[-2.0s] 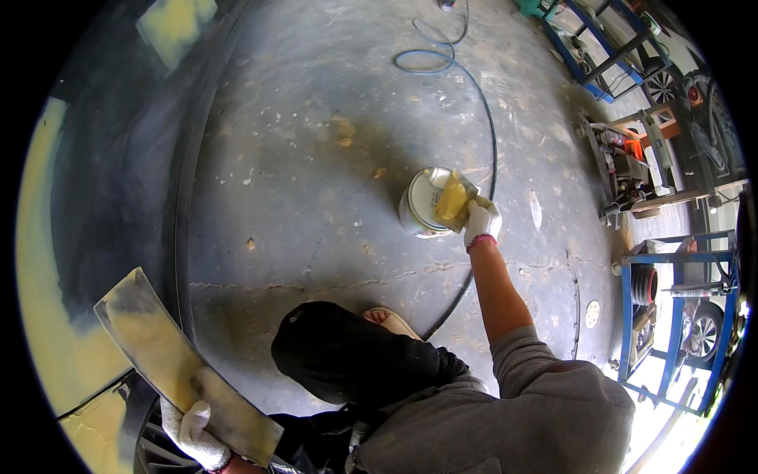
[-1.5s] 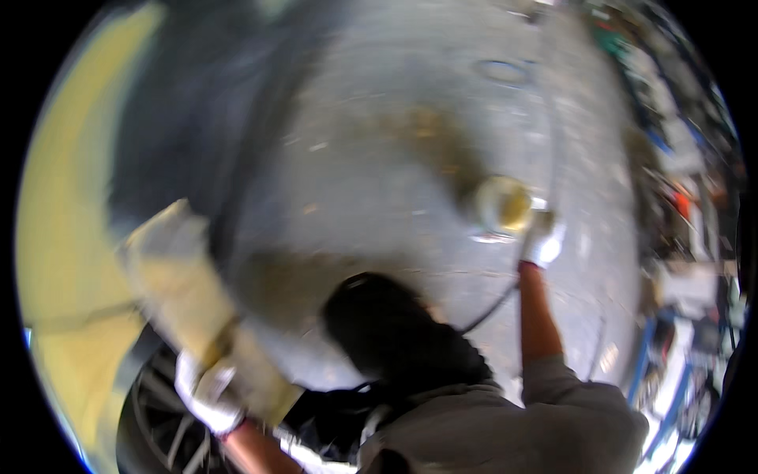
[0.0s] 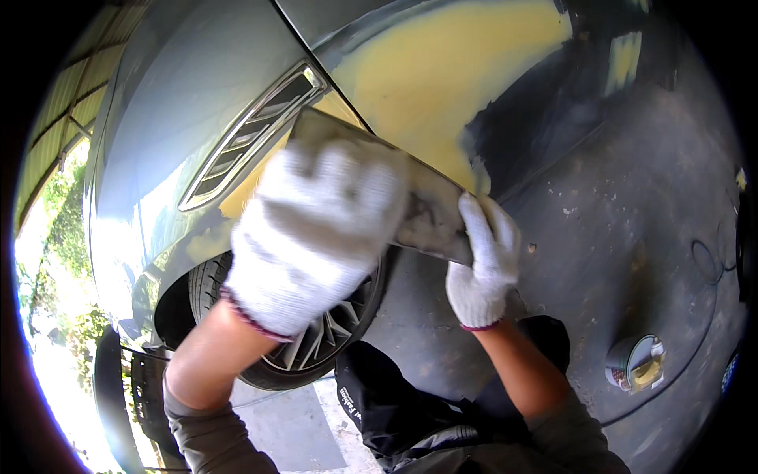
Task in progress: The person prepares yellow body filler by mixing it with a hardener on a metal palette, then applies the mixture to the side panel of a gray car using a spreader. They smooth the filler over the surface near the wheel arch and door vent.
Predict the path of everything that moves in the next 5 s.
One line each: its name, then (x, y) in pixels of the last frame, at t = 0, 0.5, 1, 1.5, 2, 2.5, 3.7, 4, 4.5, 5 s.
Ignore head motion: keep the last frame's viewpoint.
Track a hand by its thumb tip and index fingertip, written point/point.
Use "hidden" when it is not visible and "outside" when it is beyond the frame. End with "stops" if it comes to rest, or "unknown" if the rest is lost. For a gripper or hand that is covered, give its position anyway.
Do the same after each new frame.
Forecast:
long metal filler blade: (391, 193) (350, 195) (345, 186) (347, 182) (341, 188) (311, 231) (359, 185) (356, 177) (353, 170) (343, 171)
left hand: (355, 217)/(392, 167) (308, 208)/(351, 162) (307, 200)/(351, 156) (311, 197)/(352, 151) (303, 206)/(340, 161) (280, 247)/(301, 206) (333, 217)/(364, 166) (330, 207)/(364, 156) (326, 200)/(362, 150) (319, 200)/(352, 152)
right hand: (459, 230)/(466, 201) (398, 239)/(404, 205) (388, 228)/(397, 205) (387, 239)/(398, 202) (387, 234)/(395, 205) (371, 265)/(366, 230) (394, 240)/(395, 200) (386, 229)/(391, 194) (381, 237)/(386, 192) (381, 234)/(384, 191)

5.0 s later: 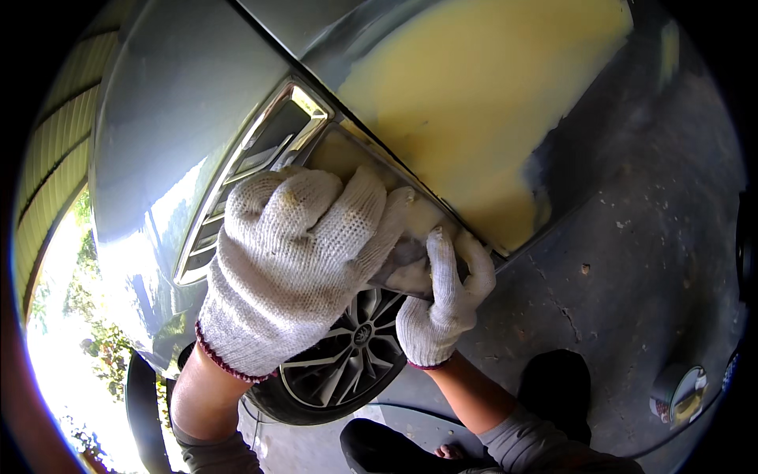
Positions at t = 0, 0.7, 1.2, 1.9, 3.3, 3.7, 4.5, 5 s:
long metal filler blade: (385, 216) (344, 265) (323, 331) (401, 230) (365, 312) (405, 224) (389, 219) (347, 280)
left hand: (354, 267)/(396, 201) (312, 304)/(340, 259) (283, 362)/(290, 328) (355, 283)/(413, 220) (328, 361)/(354, 321) (353, 277)/(407, 211) (351, 261)/(391, 201) (312, 313)/(331, 275)
right hand: (433, 283)/(438, 236) (406, 311)/(400, 268) (364, 340)/(345, 322) (430, 271)/(434, 241) (392, 329)/(389, 315) (433, 270)/(432, 241) (429, 291)/(423, 240) (385, 310)/(373, 290)

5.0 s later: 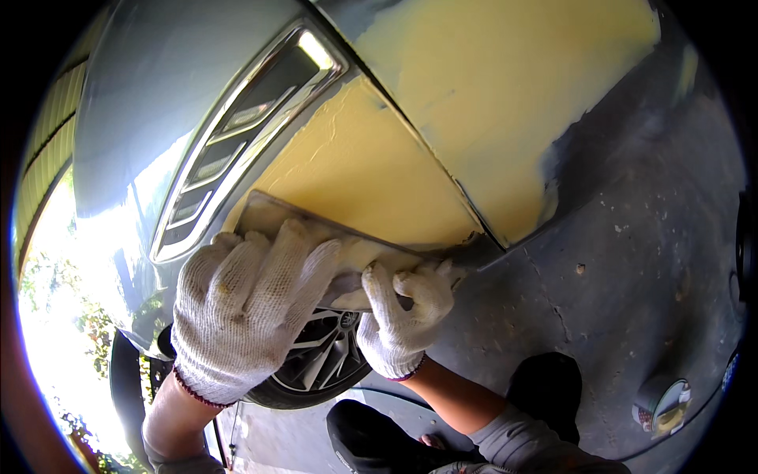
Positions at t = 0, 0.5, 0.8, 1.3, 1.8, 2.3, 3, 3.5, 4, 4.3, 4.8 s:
long metal filler blade: (341, 261) (399, 355) (528, 342) (543, 308) (432, 319) (437, 352) (504, 371) (471, 395) (435, 387) (437, 383) (438, 380)
small metal putty spreader: (669, 418) (669, 418) (669, 418) (669, 418) (669, 418) (670, 430) (512, 392) (461, 383) (485, 338) (481, 350) (478, 372)
left hand: (300, 296)/(324, 255) (363, 372)/(363, 347) (494, 374)/(499, 330) (485, 343)/(482, 324) (422, 343)/(432, 306) (467, 372)/(463, 358) (476, 383)/(506, 350) (449, 410)/(473, 368) (424, 412)/(439, 379) (428, 413)/(440, 380) (431, 411)/(447, 374)
right hand: (378, 295)/(369, 273) (428, 362)/(406, 344) (538, 355)/(521, 334) (676, 389)/(694, 372) (661, 438)/(662, 437) (660, 442)/(662, 434) (517, 395)/(523, 384) (505, 377)/(488, 365) (529, 358)/(519, 349) (524, 376)/(522, 364) (512, 396)/(511, 379)

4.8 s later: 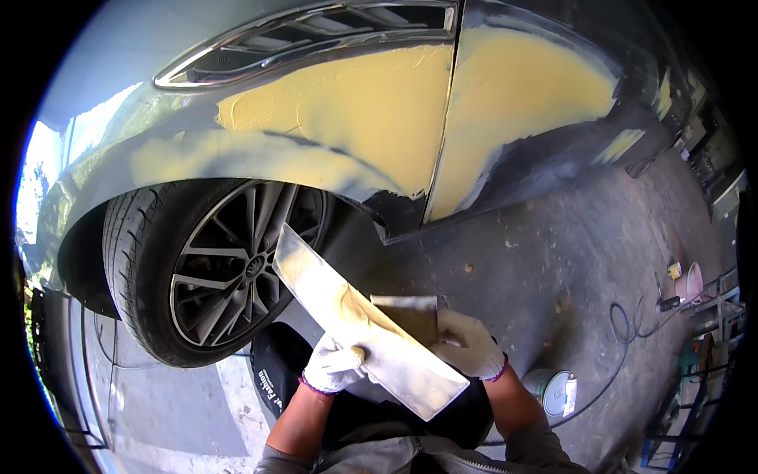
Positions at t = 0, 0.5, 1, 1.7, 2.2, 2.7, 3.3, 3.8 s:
small metal putty spreader: (406, 319) (456, 268) (508, 100) (474, 121) (446, 173) (427, 244) (453, 240) (462, 175)
left hand: (357, 360)/(369, 325) (374, 371)/(376, 334) (370, 370)/(368, 337) (364, 370)/(361, 338) (364, 370)/(363, 340) (353, 363)/(361, 336) (337, 360)/(357, 329) (353, 370)/(361, 335)
right hand: (431, 350)/(429, 333) (476, 271)/(471, 263) (520, 115)/(537, 100) (479, 108)/(501, 105) (461, 178)/(476, 185) (454, 265)/(455, 254) (464, 273)/(463, 252) (468, 204)/(479, 178)

